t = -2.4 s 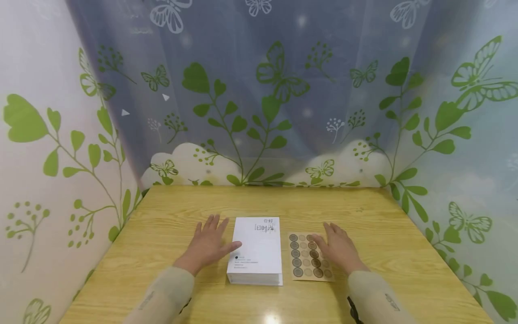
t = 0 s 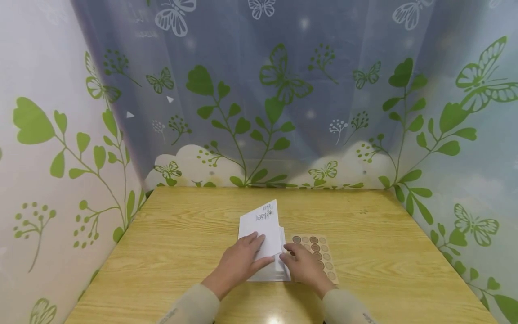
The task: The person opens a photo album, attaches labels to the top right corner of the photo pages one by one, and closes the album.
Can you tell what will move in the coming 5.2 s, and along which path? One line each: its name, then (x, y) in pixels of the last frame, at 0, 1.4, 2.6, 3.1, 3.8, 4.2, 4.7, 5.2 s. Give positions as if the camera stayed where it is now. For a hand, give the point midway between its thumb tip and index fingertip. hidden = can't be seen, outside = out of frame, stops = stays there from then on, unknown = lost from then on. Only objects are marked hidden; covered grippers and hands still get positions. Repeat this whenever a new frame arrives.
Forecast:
white photo album: (261, 243) (259, 247) (246, 245) (243, 245) (240, 247) stops
left hand: (268, 242) (239, 224) (207, 228) (197, 236) (188, 252) (195, 252) (234, 239) (251, 249)

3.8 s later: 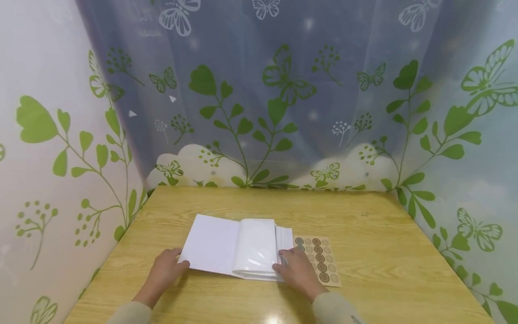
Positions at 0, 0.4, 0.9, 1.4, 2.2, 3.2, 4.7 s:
left hand: (189, 252) (196, 252) (235, 240) (252, 250) (252, 249) (233, 238) (207, 250)
right hand: (276, 253) (275, 253) (281, 247) (277, 248) (275, 253) (275, 253) (286, 255)

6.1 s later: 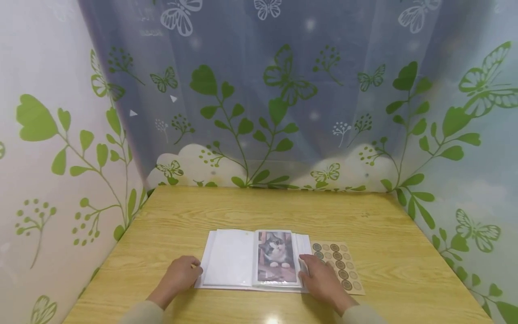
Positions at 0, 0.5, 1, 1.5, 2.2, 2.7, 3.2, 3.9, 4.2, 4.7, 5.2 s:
brown sheet of round stickers: (338, 267) (338, 267) (338, 267) (338, 267) (338, 267) (338, 267) (336, 268) (334, 265) (332, 259) (329, 243) (325, 242)
round dark sticker: (318, 247) (318, 247) (318, 247) (318, 247) (318, 247) (318, 247) (318, 247) (318, 247) (318, 237) (319, 220) (310, 221)
left hand: (204, 262) (212, 250) (226, 239) (259, 232) (310, 245) (314, 251) (315, 259) (321, 255) (322, 250) (316, 234) (310, 234)
right hand: (298, 258) (310, 250) (333, 242) (343, 243) (346, 244) (347, 247) (346, 254) (340, 256) (335, 245) (336, 231) (336, 233)

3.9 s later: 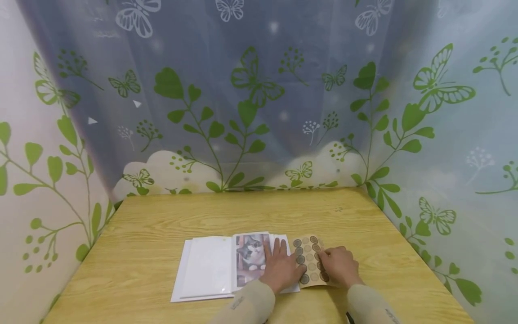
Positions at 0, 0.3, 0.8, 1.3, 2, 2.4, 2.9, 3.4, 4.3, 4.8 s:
brown sheet of round stickers: (312, 261) (310, 256) (306, 240) (302, 240) (304, 254) (307, 254) (310, 255) (303, 246) (296, 236) (297, 235)
round dark sticker: (297, 243) (297, 234) (296, 218) (287, 220) (283, 238) (286, 248) (293, 250) (295, 246) (292, 241) (293, 241)
left hand: (299, 253) (300, 248) (293, 233) (287, 233) (276, 228) (283, 245) (287, 247) (289, 243) stops
right hand: (318, 252) (312, 242) (313, 228) (312, 230) (312, 234) (311, 231) (314, 226) (301, 229) (293, 239) (293, 239)

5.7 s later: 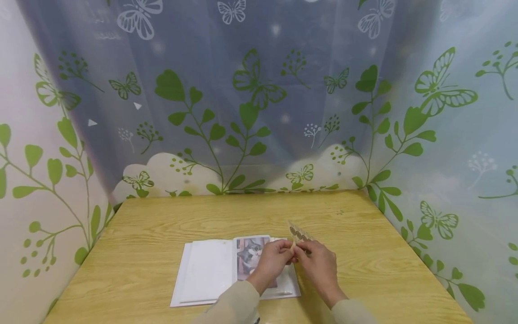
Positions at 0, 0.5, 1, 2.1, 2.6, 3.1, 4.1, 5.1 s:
brown sheet of round stickers: (299, 236) (302, 237) (301, 243) (318, 261) stops
round dark sticker: (295, 245) (298, 246) (312, 242) (315, 241) (307, 242) (298, 241) (276, 239) (269, 233)
left hand: (294, 244) (294, 245) (291, 244) (288, 249) (271, 244) (253, 250) (250, 264) (251, 265)
right hand: (294, 243) (297, 243) (309, 237) (312, 236) (304, 238) (295, 237) (278, 234) (269, 230)

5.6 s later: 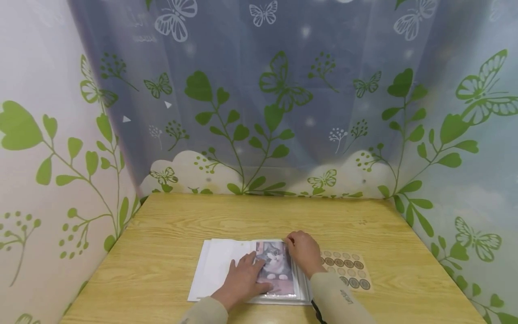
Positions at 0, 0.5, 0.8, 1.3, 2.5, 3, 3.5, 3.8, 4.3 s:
right hand: (284, 237) (281, 241) (279, 242) (279, 243) (277, 247) stops

